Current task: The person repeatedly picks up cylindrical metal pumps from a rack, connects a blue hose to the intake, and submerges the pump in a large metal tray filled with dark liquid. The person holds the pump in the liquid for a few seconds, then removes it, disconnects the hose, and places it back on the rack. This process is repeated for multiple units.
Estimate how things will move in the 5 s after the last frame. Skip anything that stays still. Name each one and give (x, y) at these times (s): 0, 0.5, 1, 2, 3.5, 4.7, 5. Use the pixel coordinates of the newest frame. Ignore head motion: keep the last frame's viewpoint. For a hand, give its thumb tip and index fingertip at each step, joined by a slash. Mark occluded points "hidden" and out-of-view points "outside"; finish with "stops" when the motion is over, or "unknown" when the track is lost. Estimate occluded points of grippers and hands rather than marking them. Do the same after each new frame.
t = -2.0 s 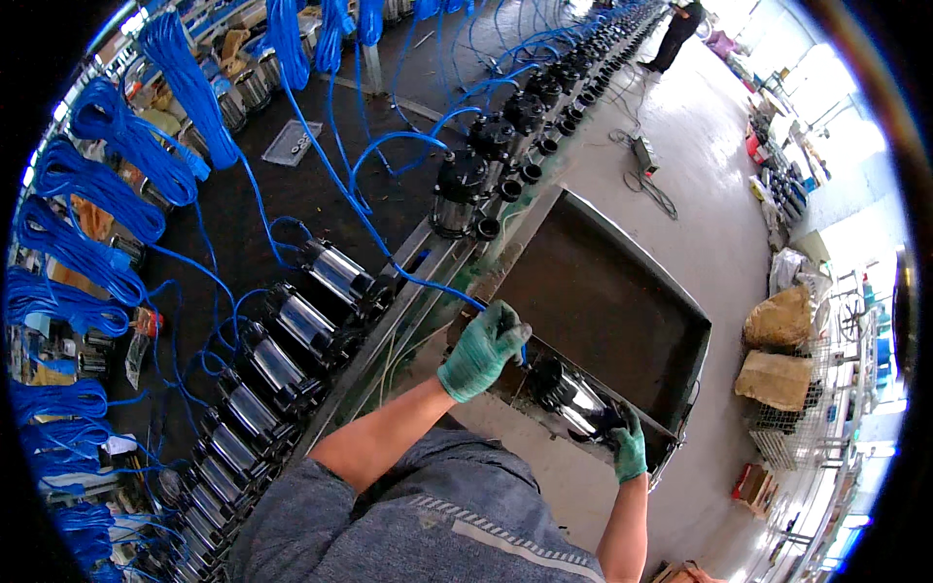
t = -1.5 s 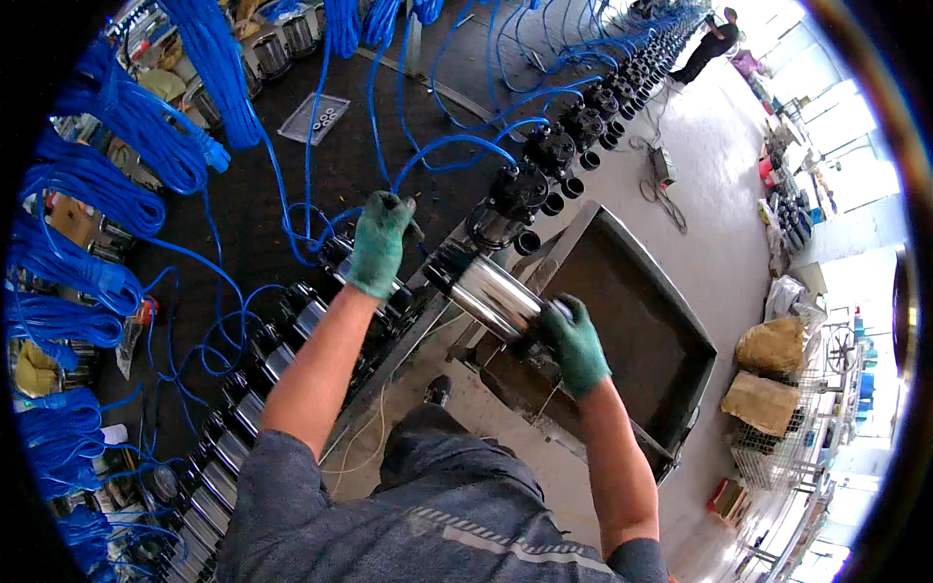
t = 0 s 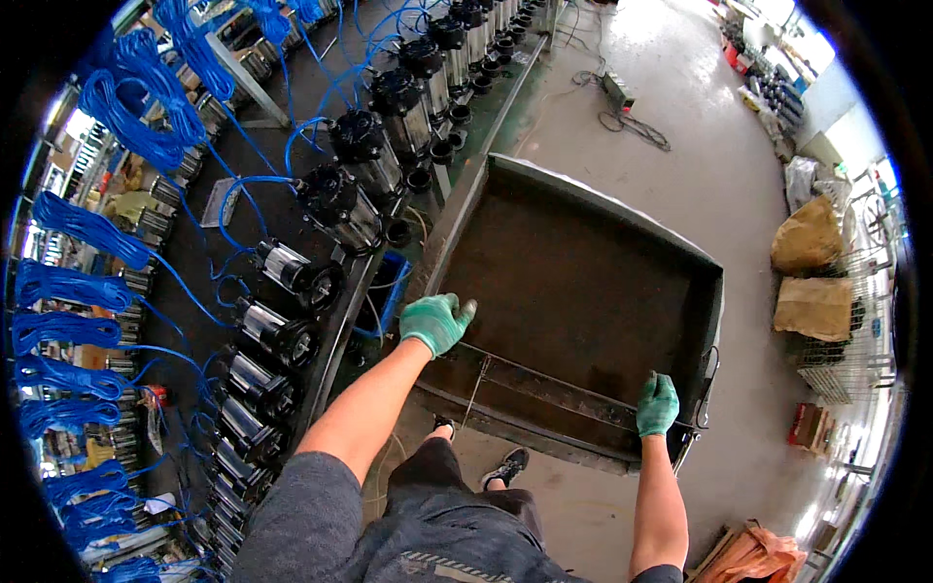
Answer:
steel and black pump with blue cable: (296, 273) (296, 273) (296, 273) (296, 273) hidden (284, 254) (435, 212)
large rectangular metal tank: (571, 306) (575, 309) (579, 280) (590, 204) (600, 205) stops
left hand: (472, 304)/(452, 309) (464, 293)/(443, 300) (478, 241)/(456, 245) (515, 150)/(496, 153) (514, 155)/(500, 163) (293, 188)/(317, 198) (406, 157)/(414, 169)
right hand: (653, 374)/(651, 383) (654, 366)/(651, 381) (663, 318)/(661, 334) (686, 215)/(687, 230) (675, 228)/(675, 243) (685, 224)/(687, 237) (688, 222)/(690, 226)

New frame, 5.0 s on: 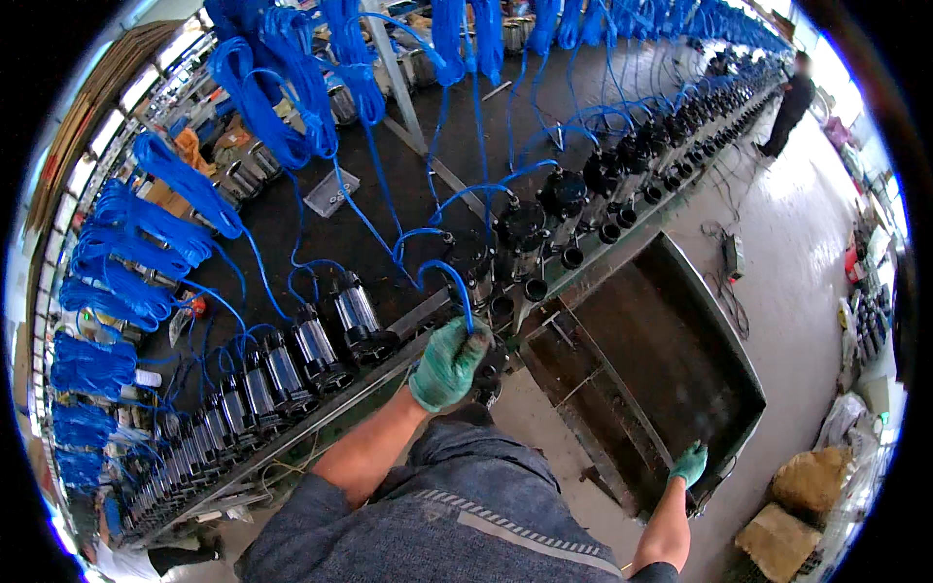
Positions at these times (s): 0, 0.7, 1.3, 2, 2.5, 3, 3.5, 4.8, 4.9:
steel and black pump with blue cable: (483, 367) (591, 414) (592, 408) (582, 398) (584, 398) (583, 397) (584, 396) (588, 404) (589, 406)
straight metal nozzle tube: hidden hidden hidden (666, 511) (633, 469) (620, 453) stops
left hand: (478, 333)/(481, 337) (549, 339)/(548, 355) (557, 368)/(551, 358) (556, 388)/(553, 355) (558, 388)/(556, 356) (558, 388)/(555, 354) (557, 387)/(553, 354) (565, 398)/(559, 362) (566, 399)/(560, 364)
right hand: (698, 438)/(699, 440) (627, 454)/(634, 443) (626, 443)/(644, 435) (649, 514)/(650, 518) (635, 486)/(636, 479) (625, 458)/(625, 452) (632, 452)/(628, 454) stops

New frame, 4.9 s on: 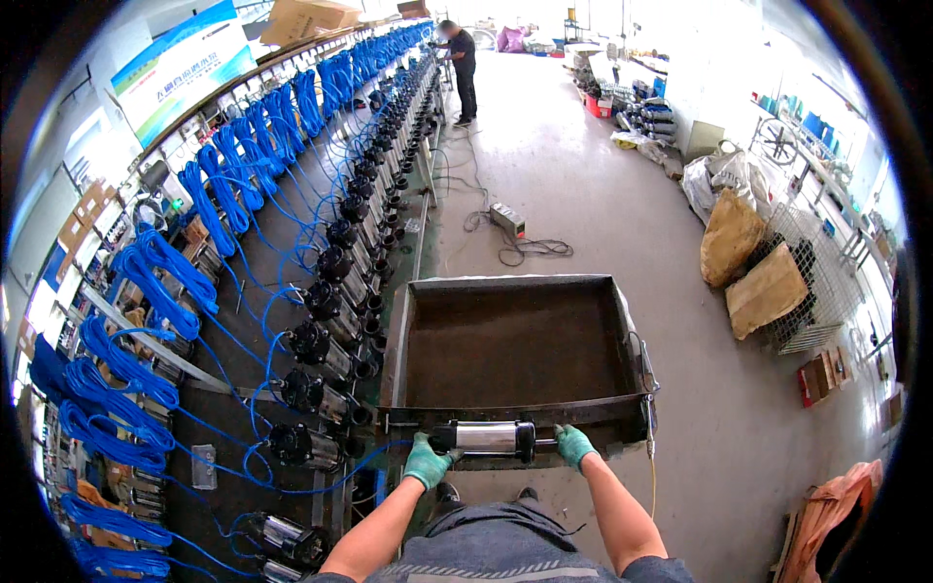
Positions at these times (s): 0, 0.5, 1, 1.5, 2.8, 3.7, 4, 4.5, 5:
air gun with yellow hose: (650, 429) (650, 429) (650, 429) (650, 429) (650, 429) (618, 456) (579, 470) stops
left hand: (461, 454)/(434, 437) (458, 454)/(432, 438) (454, 455)/(429, 437) (451, 455)/(429, 438) stops
right hand: (553, 427)/(556, 432) (557, 431)/(553, 445) (554, 439)/(552, 433) (546, 451)/(547, 440) (557, 443)/(560, 431) (600, 413)/(601, 412) (574, 431)/(565, 436) stops

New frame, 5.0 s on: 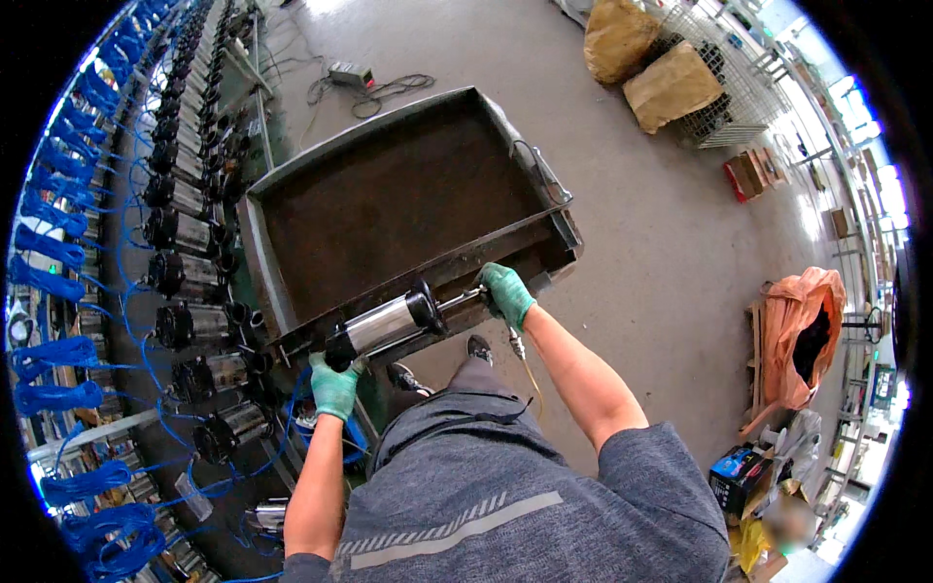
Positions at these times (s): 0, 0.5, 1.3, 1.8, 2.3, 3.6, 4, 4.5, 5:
steel and black pump with blue cable: (382, 328) (399, 318) (399, 318) (399, 318) (399, 318) (399, 318) (399, 318) (378, 330) (379, 330)
air gun with yellow hose: (507, 321) (474, 309) outside outside (168, 99) (569, 236) (573, 243) (571, 250) (571, 250)
left hand: (363, 360)/(332, 352) (474, 320)/(477, 295) outside outside (193, 90)/(213, 70) (349, 389)/(358, 382) (294, 405)/(288, 394) (296, 358)/(300, 341) (296, 357)/(297, 354)
right hand: (484, 275)/(478, 284) (474, 304)/(478, 257) (596, 484)/(596, 488) (595, 205)/(591, 199) (726, 271)/(722, 272) (568, 248)/(575, 249) (563, 264)/(568, 254) (411, 291)/(412, 284) (413, 291)/(415, 286)

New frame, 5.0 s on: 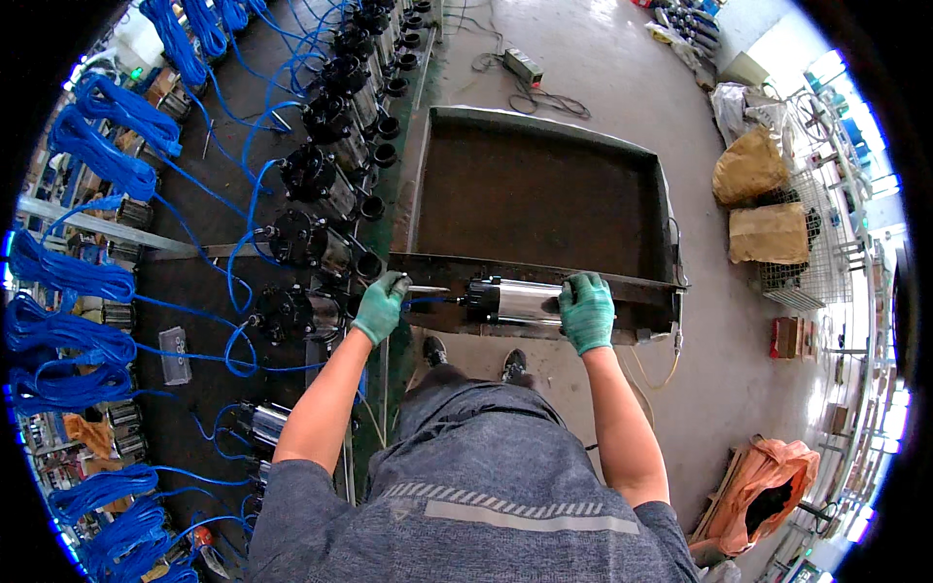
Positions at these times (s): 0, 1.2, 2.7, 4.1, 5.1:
left hand: (407, 281)/(405, 279) (432, 307)/(432, 288) (425, 301)/(421, 289) (422, 294)/(419, 308) (418, 275)/(418, 299)

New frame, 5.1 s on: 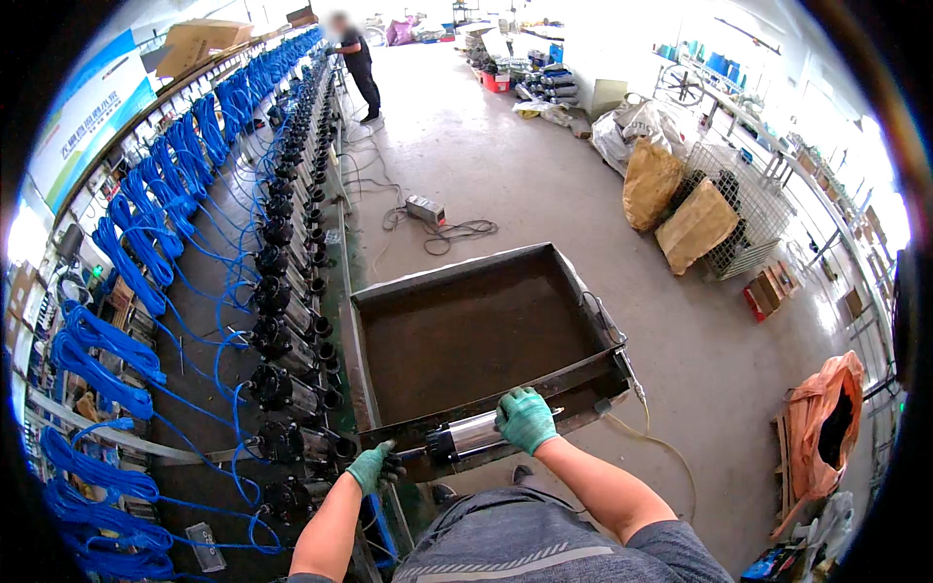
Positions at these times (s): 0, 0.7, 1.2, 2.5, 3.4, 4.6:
steel and black pump with blue cable: (475, 433) (467, 437) (463, 437) (473, 436) (479, 435) (522, 418)
air gun with yellow hose: (633, 379) (633, 379) (625, 366) (374, 497) (379, 485) hidden
left hand: (390, 442)/(398, 461) (390, 452)/(393, 452) (358, 481)/(358, 476) (340, 464)/(354, 470) (376, 451)/(379, 461) (519, 398)/(520, 393)
right hand: (500, 410)/(506, 408) (498, 411)/(503, 408) (612, 381)/(623, 375) (497, 419)/(493, 407) (498, 413)/(497, 405) (616, 430)/(609, 412)

